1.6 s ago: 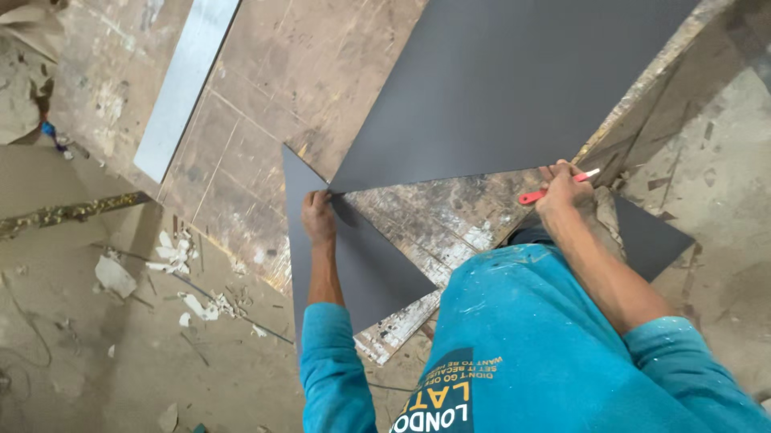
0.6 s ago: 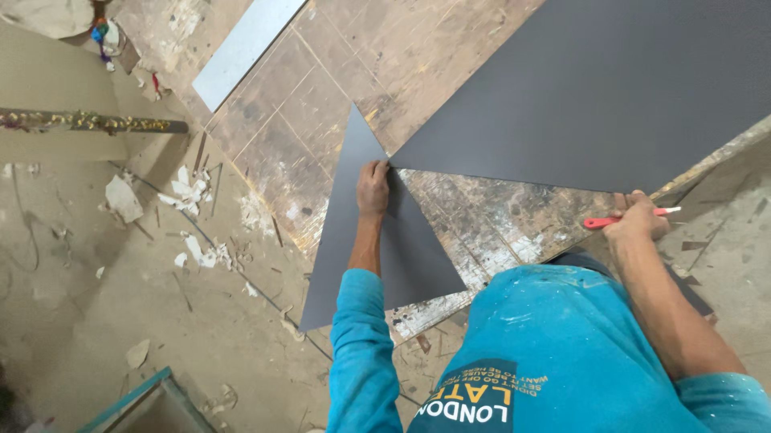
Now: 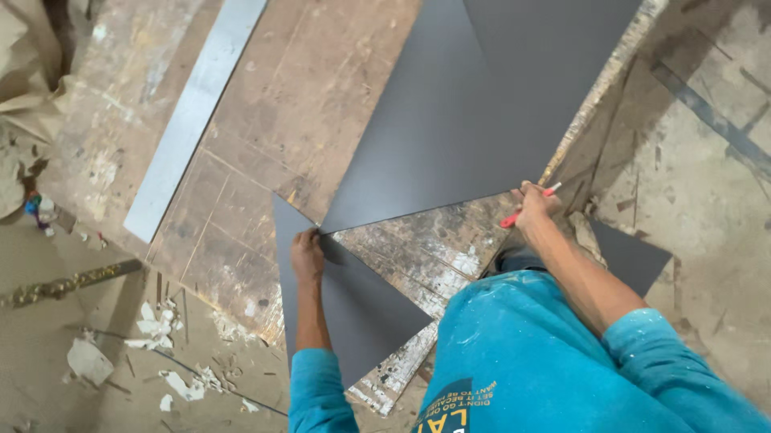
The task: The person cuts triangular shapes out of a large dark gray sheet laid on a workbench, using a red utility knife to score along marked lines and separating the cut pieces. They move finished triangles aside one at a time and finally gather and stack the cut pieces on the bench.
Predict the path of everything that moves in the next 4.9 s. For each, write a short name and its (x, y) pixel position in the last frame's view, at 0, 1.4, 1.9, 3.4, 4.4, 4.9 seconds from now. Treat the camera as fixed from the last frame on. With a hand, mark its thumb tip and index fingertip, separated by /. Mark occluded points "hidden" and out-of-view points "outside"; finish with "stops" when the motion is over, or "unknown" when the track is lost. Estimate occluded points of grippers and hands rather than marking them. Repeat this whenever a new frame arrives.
red utility knife: (530, 206) (524, 229) (495, 31) outside (493, 79) (507, 122)
dark gray triangular template: (428, 138) (426, 155) stops
left hand: (316, 234)/(315, 227) (458, 78)/(441, 23) (466, 75)/(447, 12) (470, 73)/(452, 12) (472, 73)/(454, 19) unknown
right hand: (523, 176)/(529, 176) (521, 203)/(526, 204) (488, 16)/(481, 27) outside (461, 11)/(467, 16) (503, 127)/(515, 130)

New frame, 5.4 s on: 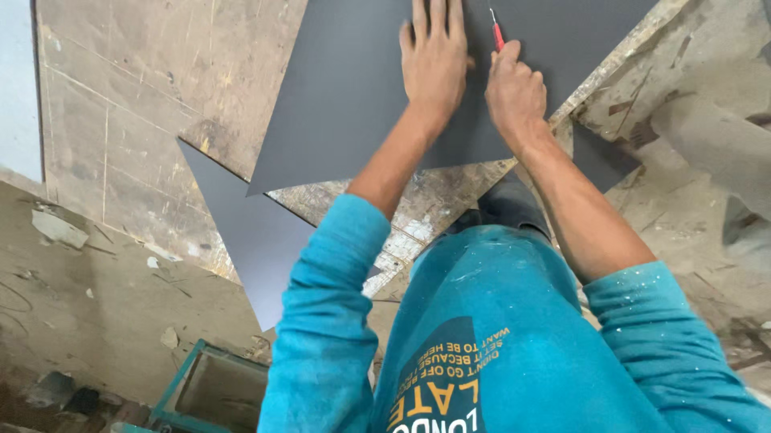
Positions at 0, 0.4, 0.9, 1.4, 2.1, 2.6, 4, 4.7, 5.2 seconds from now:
red utility knife: (499, 40) (497, 32) (516, 180) (503, 117) (490, 116) (513, 102) (443, 135) outside outside
dark gray triangular template: (367, 96) (367, 96) (367, 96) (367, 96) (379, 44) (411, 29) (338, 181) outside outside
dark gray cut triangle: hidden hidden hidden hidden hidden hidden (318, 219) (291, 239) (291, 239)
left hand: (467, 57)/outside (486, 138)/(466, 64) (487, 137)/(463, 64) (457, 105)/(394, 69) (249, 163)/(241, 161) (302, 196)/(302, 181) (283, 301)/(293, 295) (497, 68)/(507, 73) (524, 99)/(479, 96)
right hand: (491, 53)/(509, 55) (489, 46)/(507, 50) (511, 190)/(521, 194) (495, 134)/(506, 100) (490, 141)/(509, 111) (516, 118)/(517, 84) (430, 147)/(434, 141) outside outside

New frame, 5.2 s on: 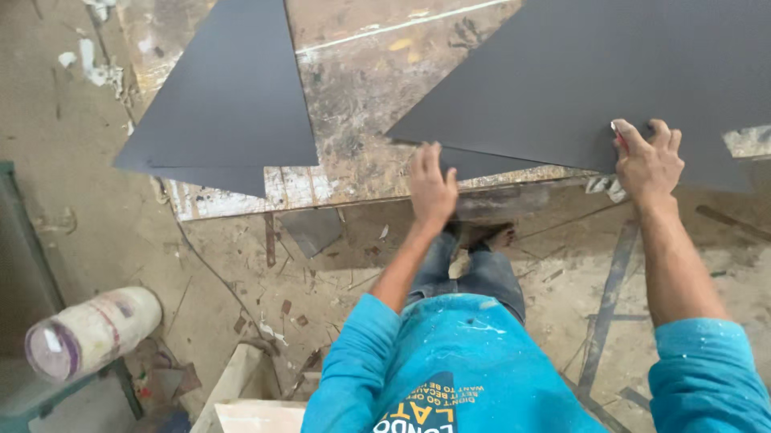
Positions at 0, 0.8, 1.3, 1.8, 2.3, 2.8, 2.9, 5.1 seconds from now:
red utility knife: (619, 137) (686, 167) (642, 155) (654, 155) (676, 151) (673, 152) (672, 152) hidden
dark gray triangular template: (566, 90) (577, 87) (531, 88) (545, 87) (561, 77) (561, 78) (557, 79) (437, 164)
left hand: (455, 166)/(434, 139) (434, 183)/(412, 162) (375, 167)/(374, 158) (379, 178)/(364, 168) (396, 173)/(380, 167) (398, 180)/(390, 174) (399, 181)/(390, 174) (393, 183)/(380, 179)
right hand: (613, 135)/(615, 120) (685, 128)/(674, 136) (647, 122)/(651, 123) (662, 119)/(665, 122) (680, 118)/(690, 122) (690, 118)/(687, 124) (688, 118)/(689, 124) unknown

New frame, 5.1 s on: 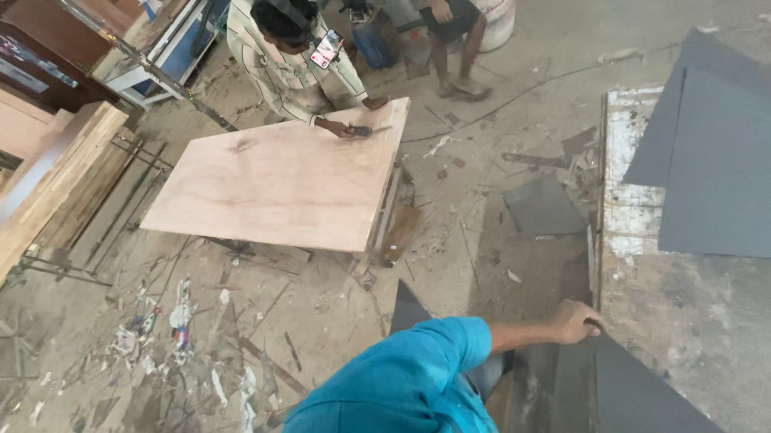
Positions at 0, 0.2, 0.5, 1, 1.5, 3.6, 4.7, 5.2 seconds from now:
dark gray triangular template: (638, 397) (643, 395) outside outside outside outside outside outside
left hand: (619, 337)/(625, 324) (613, 340)/(628, 322) (603, 337)/(627, 338) (592, 343)/(608, 341) (589, 342)/(598, 342) outside outside outside

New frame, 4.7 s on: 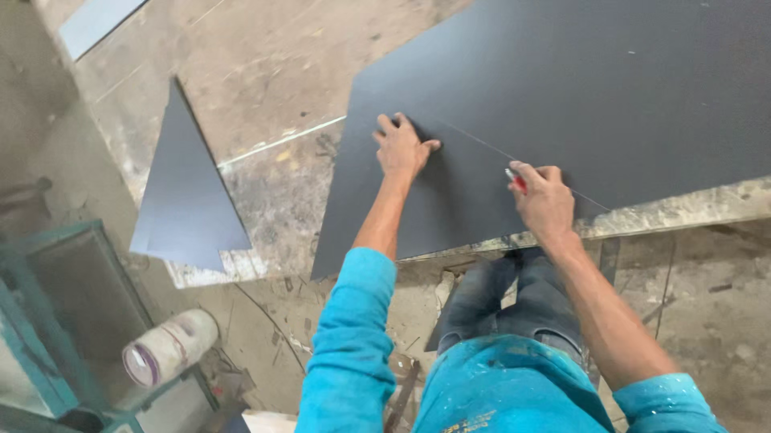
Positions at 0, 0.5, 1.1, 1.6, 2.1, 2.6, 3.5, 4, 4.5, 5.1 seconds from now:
red utility knife: (518, 182) (542, 176) (396, 70) (383, 77) (396, 82) (500, 145) (519, 142) (603, 197) (623, 205) (571, 216)
dark gray triangular template: (422, 192) (422, 192) (422, 192) (422, 192) (422, 192) (422, 192) (422, 192) (422, 192) (422, 192) (409, 179)
left hand: (437, 146)/(396, 115) (433, 127)/(376, 91) (438, 133)/(379, 91) (439, 136)/(381, 92) (442, 136)/(384, 94) (445, 142)/(390, 104) (581, 204)/(509, 169) (558, 203)/(500, 174) (567, 201)/(495, 167) (344, 198)/(322, 201)
right hand: (511, 186)/(515, 165) (532, 186)/(538, 157) (399, 74)/(412, 76) (383, 82)/(397, 76) (401, 89)/(416, 81) (505, 156)/(522, 152) (517, 151)/(532, 144) (607, 216)/(624, 205) (629, 219)/(616, 199) (582, 215)/(582, 181)

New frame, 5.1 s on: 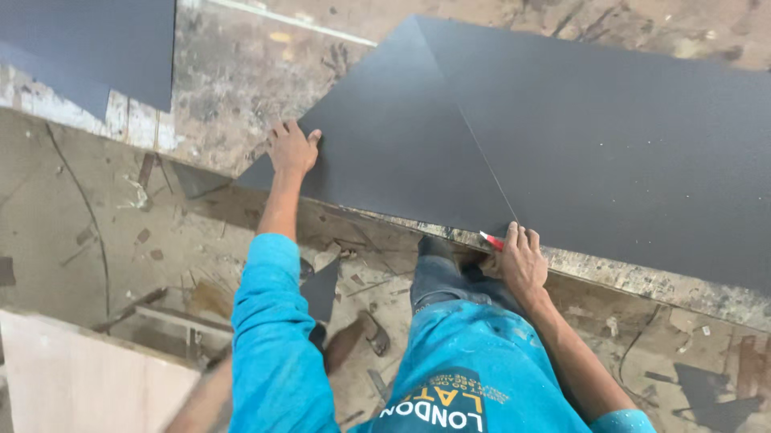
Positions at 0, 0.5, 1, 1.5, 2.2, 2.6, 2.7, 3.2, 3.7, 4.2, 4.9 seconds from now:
red utility knife: (494, 242) (492, 231) (503, 220) (526, 204) (553, 272) (597, 253) (591, 258) (578, 257) (560, 243) (559, 258) (537, 274)
dark gray triangular template: (392, 144) (381, 145) (377, 131) (389, 111) (607, 164) (627, 150) (642, 135) (607, 128) (590, 129) (575, 151) (575, 151)
dark gray cut triangle: hidden hidden hidden outside (268, 38) stops
left hand: (317, 125)/(288, 114) (293, 95)/(273, 102) (306, 44)/(283, 47) outside (447, 211)/(451, 193) (455, 106)/(470, 95) (461, 91)/(472, 84) (459, 60)/(466, 33) (461, 29)/(451, 30) (448, 63)/(439, 61) (428, 69)/(417, 41)
right hand: (501, 244)/(516, 219) (497, 242)/(511, 217) (499, 239)/(507, 215) (506, 218)/(512, 210) (535, 264)/(538, 266) (573, 242)/(597, 254) (565, 240)/(588, 251) (556, 238)/(569, 251) (539, 227)/(558, 240) (552, 246)/(553, 257) (527, 256)/(527, 261)

